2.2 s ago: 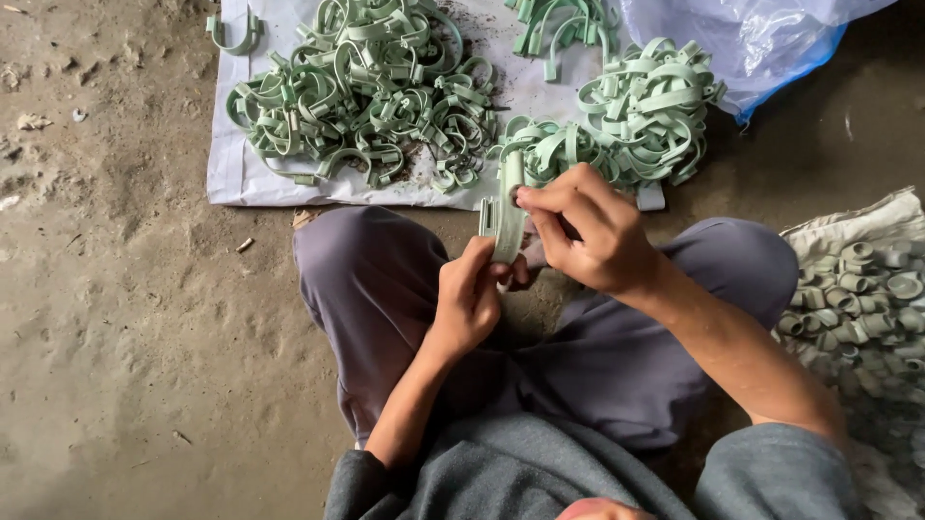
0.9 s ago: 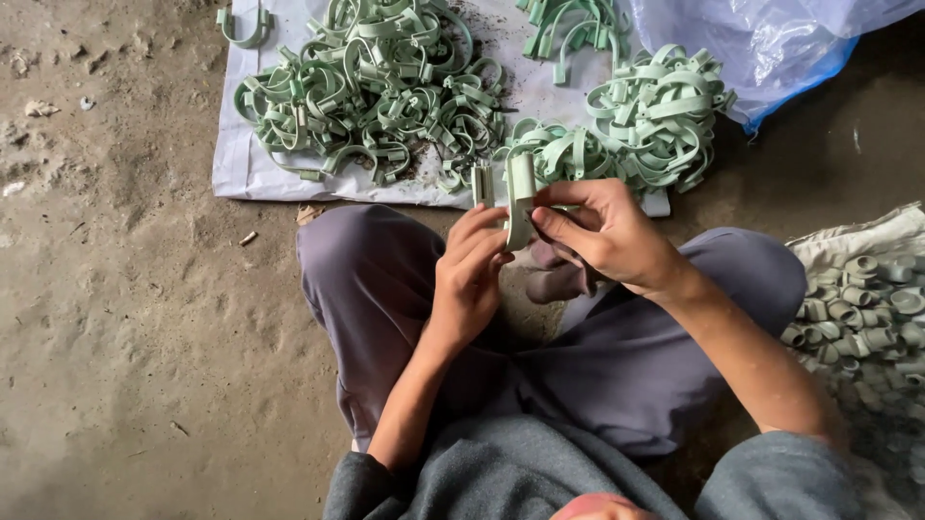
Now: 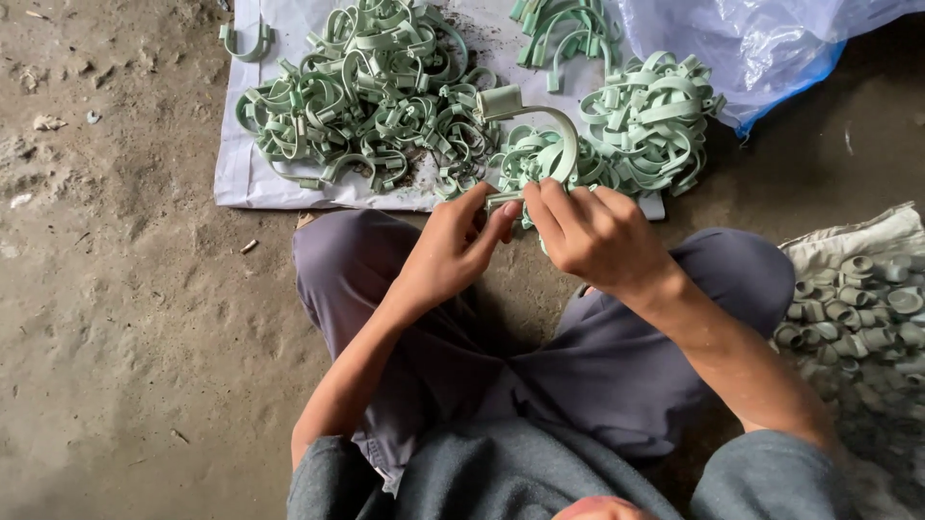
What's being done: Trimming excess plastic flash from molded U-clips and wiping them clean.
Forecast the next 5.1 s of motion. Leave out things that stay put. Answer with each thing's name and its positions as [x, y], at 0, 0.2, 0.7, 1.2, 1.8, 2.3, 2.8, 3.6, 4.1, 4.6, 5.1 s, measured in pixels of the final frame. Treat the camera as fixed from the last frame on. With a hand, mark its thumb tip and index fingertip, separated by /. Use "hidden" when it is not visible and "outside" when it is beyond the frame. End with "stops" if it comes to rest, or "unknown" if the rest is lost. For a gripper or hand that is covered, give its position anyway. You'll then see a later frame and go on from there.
pale green plastic U-clip: [556, 137] [563, 140] [526, 172] [505, 187] [512, 219] [510, 222] [529, 221] [532, 201] [556, 200] [565, 206] [562, 218]
dusty pink cloth rag: [547, 248] [546, 245] [531, 262] [544, 239] [560, 236] [545, 258] [580, 222] [556, 246] [580, 220] [584, 232] [584, 227]
left hand: [517, 209]/[511, 218] [509, 210]/[499, 188] [506, 215]/[496, 177] [486, 199]/[489, 182] [499, 204]/[528, 202] [496, 211]/[523, 206] [502, 225]/[527, 224] [522, 263]/[532, 234] [537, 264]/[539, 247] [554, 281]/[565, 251] [550, 287]/[555, 267]
right hand: [542, 187]/[536, 188] [543, 193]/[539, 190] [519, 209]/[515, 200] [535, 192]/[544, 171] [520, 189]/[511, 186] [521, 200]/[507, 200] [591, 148]/[592, 152] [533, 179]/[531, 181] [592, 156]/[590, 165] [597, 166]/[598, 173] [587, 184]/[586, 186]

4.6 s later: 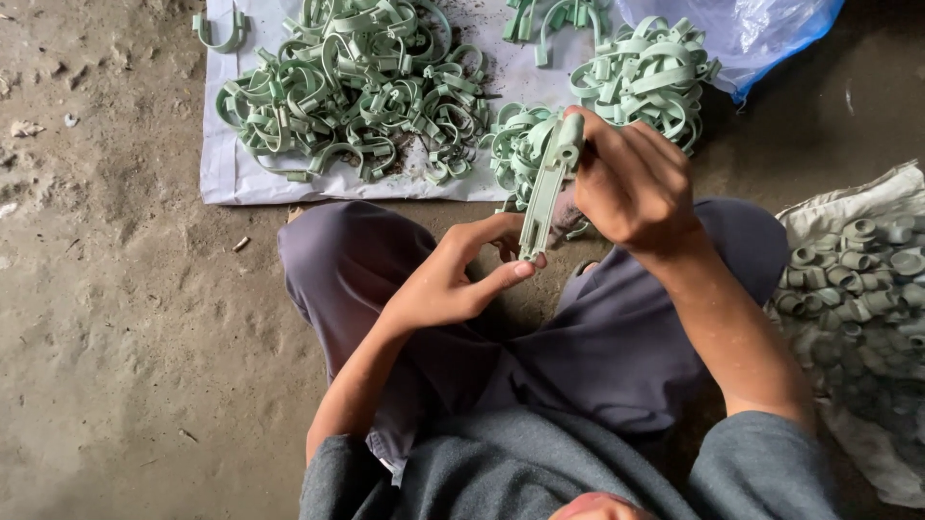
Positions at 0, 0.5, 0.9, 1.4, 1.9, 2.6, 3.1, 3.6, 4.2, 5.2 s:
pale green plastic U-clip: [548, 185] [545, 198] [520, 155] [535, 151] [531, 154] [531, 178] [510, 182] [512, 183] [497, 174] [488, 172]
dusty pink cloth rag: [569, 211] [568, 206] [567, 201] [545, 251] [558, 247] [560, 214] [533, 218] [528, 215] [522, 212] [552, 180]
left hand: [539, 264]/[550, 232] [536, 270]/[542, 249] [515, 231]/[525, 230] [519, 251]/[515, 219] [515, 260]/[514, 226] [507, 238]/[499, 208] [480, 225]/[500, 236] [485, 227]/[501, 238] [469, 220]/[485, 225] [474, 221]/[489, 224]
right hand: [579, 140]/[580, 147] [568, 160]/[569, 162] [574, 137]/[565, 146] [516, 181]/[518, 178] [514, 188]/[522, 190] [527, 158]/[526, 155] [554, 168]/[531, 153] [515, 186]/[504, 185] [525, 166]/[513, 166] [576, 103]/[575, 112]

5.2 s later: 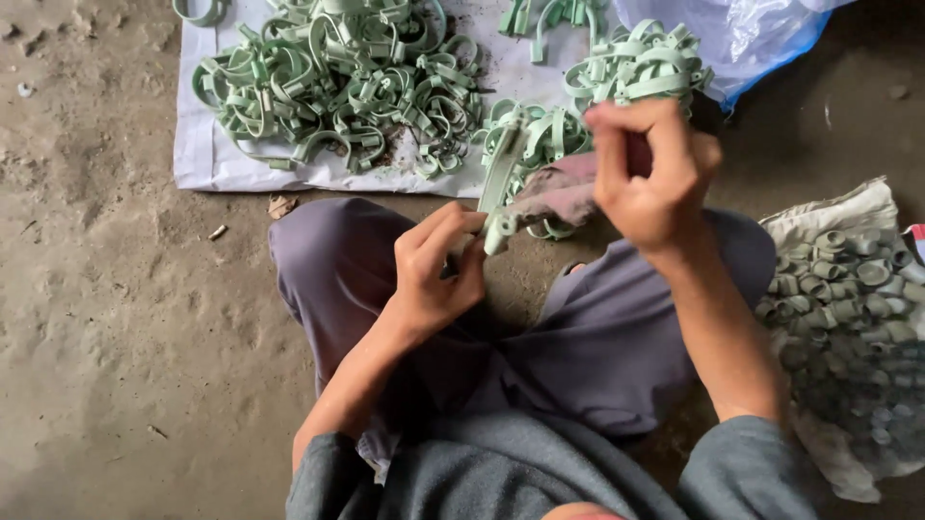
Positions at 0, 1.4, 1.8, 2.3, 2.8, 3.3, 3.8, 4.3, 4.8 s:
pale green plastic U-clip: [500, 176] [477, 203] [484, 205] [485, 202] [494, 191] [465, 199] [460, 196] [468, 198] [503, 168]
dusty pink cloth rag: [564, 188] [508, 221] [505, 220] [521, 231] [560, 210] [553, 214] [573, 212] [541, 231] [545, 221]
left hand: [482, 226]/[498, 231] [514, 266]/[518, 251] [516, 268]/[522, 253] [516, 259]/[518, 248] [450, 233]/[461, 246] [414, 199]/[419, 212] [399, 183]/[414, 180] [418, 177]/[442, 152] [500, 205]/[499, 202]
right hand: [593, 110]/[592, 119] [499, 199]/[484, 167] [486, 233]/[504, 168] [510, 179]/[498, 167] [584, 130]/[581, 129] [550, 159]/[546, 147] [586, 121]/[574, 112] [541, 131]/[526, 140] [545, 143]/[553, 110]

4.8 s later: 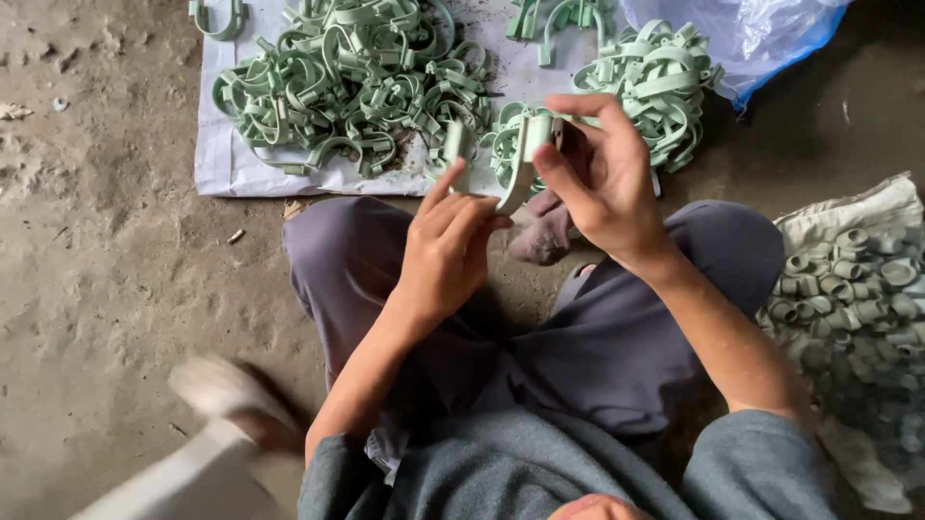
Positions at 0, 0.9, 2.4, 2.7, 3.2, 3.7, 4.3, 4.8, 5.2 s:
pale green plastic U-clip: [503, 173] [472, 176] [540, 223] [538, 207] [586, 187] [625, 35] outside outside [706, 27]
dusty pink cloth rag: [545, 224] [519, 255] [621, 245] [727, 249] [711, 232] [631, 196] [724, 95] [644, 144] [650, 128]
left hand: [501, 209]/[501, 207] [482, 220]/[483, 208] [527, 252]/[530, 260] [543, 245]/[539, 240] [525, 161]/[571, 142] [478, 84]/[492, 105] [671, 140]/[658, 146] [658, 156]/[611, 173] [664, 142]/[608, 160]
right hand: [543, 148]/[550, 116] [517, 214]/[513, 226] [666, 145]/[654, 163] [817, 159]/[818, 158] [634, 213]/[655, 171] [667, 116]/[682, 109] outside [722, 36]/[727, 39] [696, 57]/[702, 84]

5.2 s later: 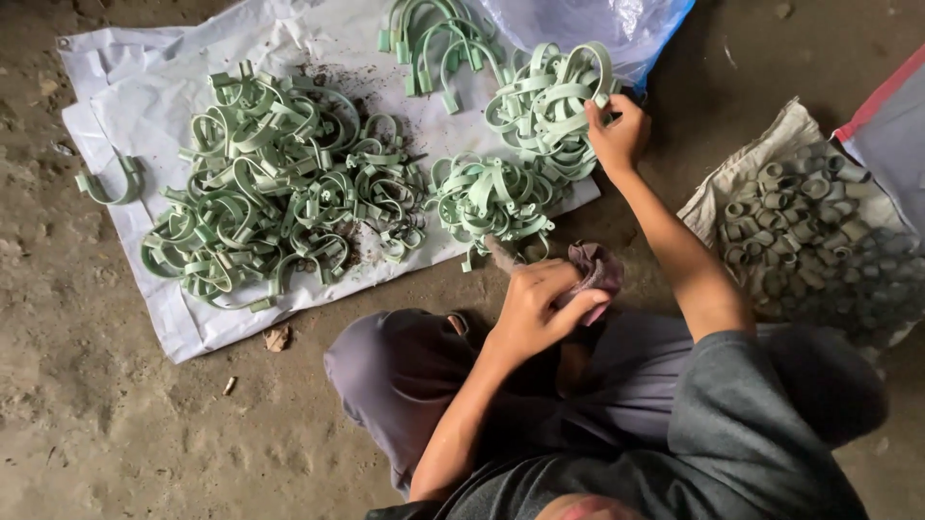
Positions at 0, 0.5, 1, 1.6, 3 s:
pale green plastic U-clip: [587, 72] [553, 58] [533, 63] [540, 66] hidden
dusty pink cloth rag: [588, 274] [611, 293] [564, 308] [557, 300] [538, 305]
left hand: [605, 292]/[562, 305] [631, 317]/[586, 328] [580, 329]/[539, 349] [574, 319]/[535, 338] [556, 330]/[526, 347]
right hand: [587, 100]/[601, 121] [562, 88]/[585, 102] [553, 73]/[556, 60] [565, 52]/[542, 61] [478, 126]/[471, 118]

